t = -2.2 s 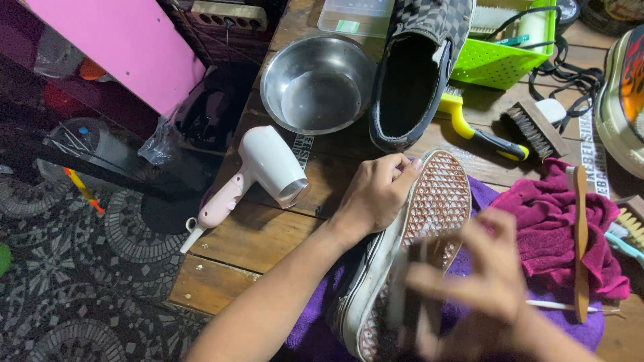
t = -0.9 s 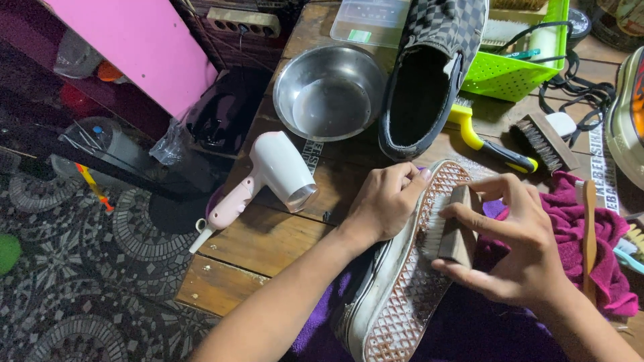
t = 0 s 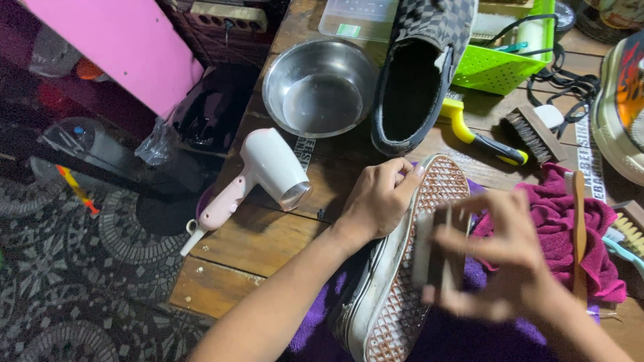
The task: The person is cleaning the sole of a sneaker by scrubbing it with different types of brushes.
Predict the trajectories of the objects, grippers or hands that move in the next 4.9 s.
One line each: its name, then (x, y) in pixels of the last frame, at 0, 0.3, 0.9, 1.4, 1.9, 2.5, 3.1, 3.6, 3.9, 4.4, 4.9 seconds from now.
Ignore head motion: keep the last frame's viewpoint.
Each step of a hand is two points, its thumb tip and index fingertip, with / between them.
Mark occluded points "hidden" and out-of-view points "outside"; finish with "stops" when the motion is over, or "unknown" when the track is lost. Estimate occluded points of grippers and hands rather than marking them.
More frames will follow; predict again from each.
wooden block brush with white bristles: (441, 251) (438, 246) (433, 245) (452, 189) (442, 223) (441, 232) (437, 239) (432, 222) (427, 250) (406, 323) (410, 334)
left hand: (419, 168)/(415, 190) (420, 169)/(416, 192) (418, 167)/(414, 193) (417, 166)/(416, 191) (417, 169)/(409, 193) (418, 167)/(408, 193) (418, 168)/(407, 195) (416, 169)/(401, 193) (422, 167)/(416, 191) stops
right hand: (426, 301)/(433, 237) (424, 293)/(431, 234) (419, 296)/(421, 231) (433, 219)/(452, 168) (425, 265)/(433, 205) (421, 276)/(433, 217) (412, 284)/(424, 223) (412, 261)/(426, 207) (404, 287)/(428, 234) (405, 316)/(415, 281) (402, 335)/(414, 296)

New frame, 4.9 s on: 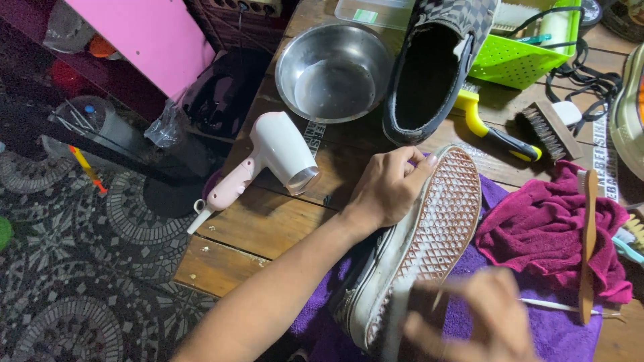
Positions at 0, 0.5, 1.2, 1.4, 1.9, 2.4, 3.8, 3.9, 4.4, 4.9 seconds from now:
wooden block brush with white bristles: (413, 322) (471, 239) (472, 255) (445, 298) (472, 269) (441, 302) (414, 313) (427, 290) (472, 191) (467, 247)
right hand: (405, 323)/(419, 285) (446, 265)/(473, 227) (442, 282)/(474, 247) (413, 335)/(447, 287) (452, 304)/(482, 257) (426, 331)/(445, 289) (412, 318)/(442, 283) (433, 285)/(449, 256) (466, 216)/(471, 175) (457, 285)/(468, 238)

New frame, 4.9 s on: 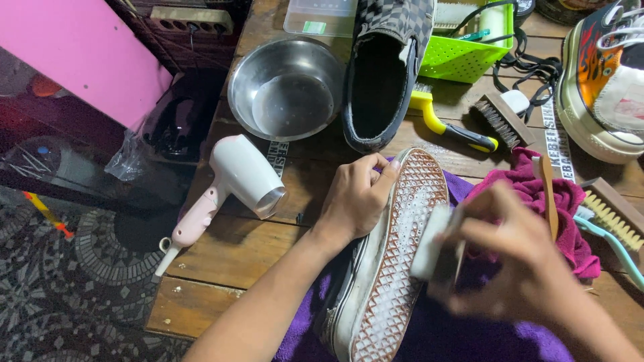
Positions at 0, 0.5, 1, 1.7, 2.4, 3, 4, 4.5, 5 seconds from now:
wooden block brush with white bristles: (439, 247) (434, 265) (444, 248) (440, 248) (436, 210) (408, 256) (417, 239) (433, 183) (437, 176)
right hand: (434, 287)/(438, 239) (432, 304)/(433, 256) (423, 278)/(443, 237) (434, 280)/(435, 236) (433, 246)/(433, 200) (409, 290)/(414, 242) (416, 282)/(410, 235) (431, 225)/(423, 179) (441, 210)/(427, 167)

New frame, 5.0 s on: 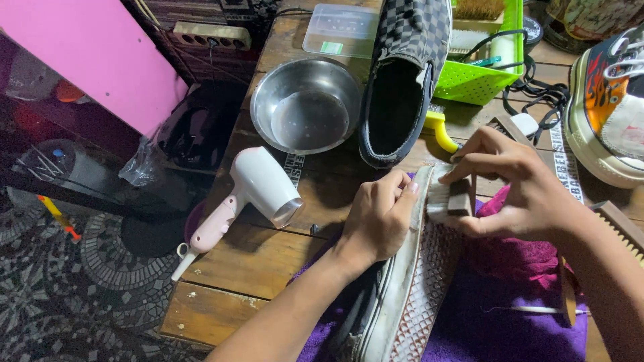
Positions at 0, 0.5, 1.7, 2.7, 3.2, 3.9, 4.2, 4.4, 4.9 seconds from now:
wooden block brush with white bristles: (451, 194) (443, 214) (522, 183) (455, 264) (445, 217) (451, 278) (436, 309) (446, 259) (459, 231)
left hand: (413, 183)/(409, 203) (410, 186)/(407, 206) (418, 186)/(409, 202) (413, 173)/(412, 197) (407, 172)/(400, 200) (418, 178)/(406, 202) (411, 173)/(397, 200) (410, 175)/(395, 202) (407, 177)/(398, 197)
right hand: (455, 227)/(441, 185) (442, 257)/(431, 214) (546, 209)/(531, 136) (451, 304)/(448, 248) (441, 242)/(454, 190) (453, 293)/(438, 247) (433, 336)/(426, 272) (446, 285)/(445, 239) (463, 270)/(447, 194)

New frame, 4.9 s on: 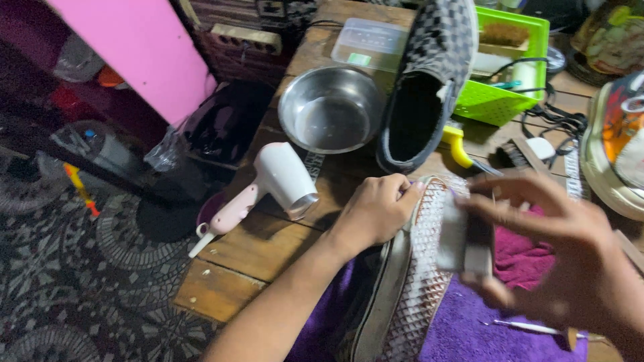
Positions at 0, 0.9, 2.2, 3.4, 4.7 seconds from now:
sneaker with brown waffle sole: (408, 277) (423, 253) (424, 257) (403, 270) (402, 279)
wooden block brush with white bristles: (466, 236) (327, 117) (348, 128) (453, 239) (442, 307)
left hand: (420, 185)/(409, 204) (410, 214)/(408, 209) (431, 187)/(416, 198) (420, 187)/(405, 213) (419, 186)/(403, 211)
right hand: (466, 275)/(457, 200) (312, 136)/(339, 119) (342, 163)/(328, 113) (447, 279)/(453, 210) (430, 344)/(426, 284)

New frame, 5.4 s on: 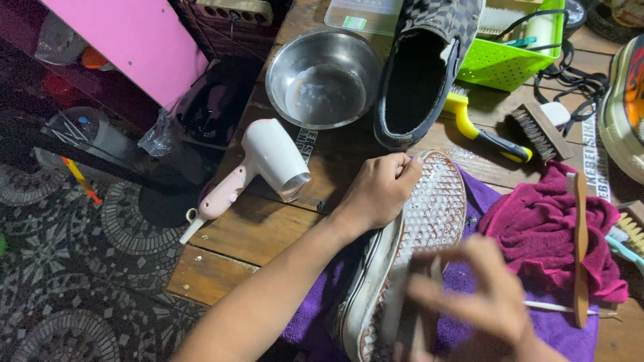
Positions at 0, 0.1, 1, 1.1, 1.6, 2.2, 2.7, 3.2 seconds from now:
wooden block brush with white bristles: (413, 307) (408, 309) (429, 254) (403, 312) (433, 248) (437, 216) (442, 211) (446, 167)
left hand: (419, 160)/(399, 188) (419, 155)/(398, 186) (419, 158)/(400, 187) (419, 158)/(402, 188) (418, 159)/(403, 188) (404, 157)/(402, 186) stops
right hand: (408, 313)/(404, 280) (396, 324)/(401, 283) (417, 279)/(426, 227) (396, 323)/(411, 274) (433, 298)/(425, 236) (438, 259)/(430, 191) (439, 256)/(433, 189) (440, 195)/(448, 148)

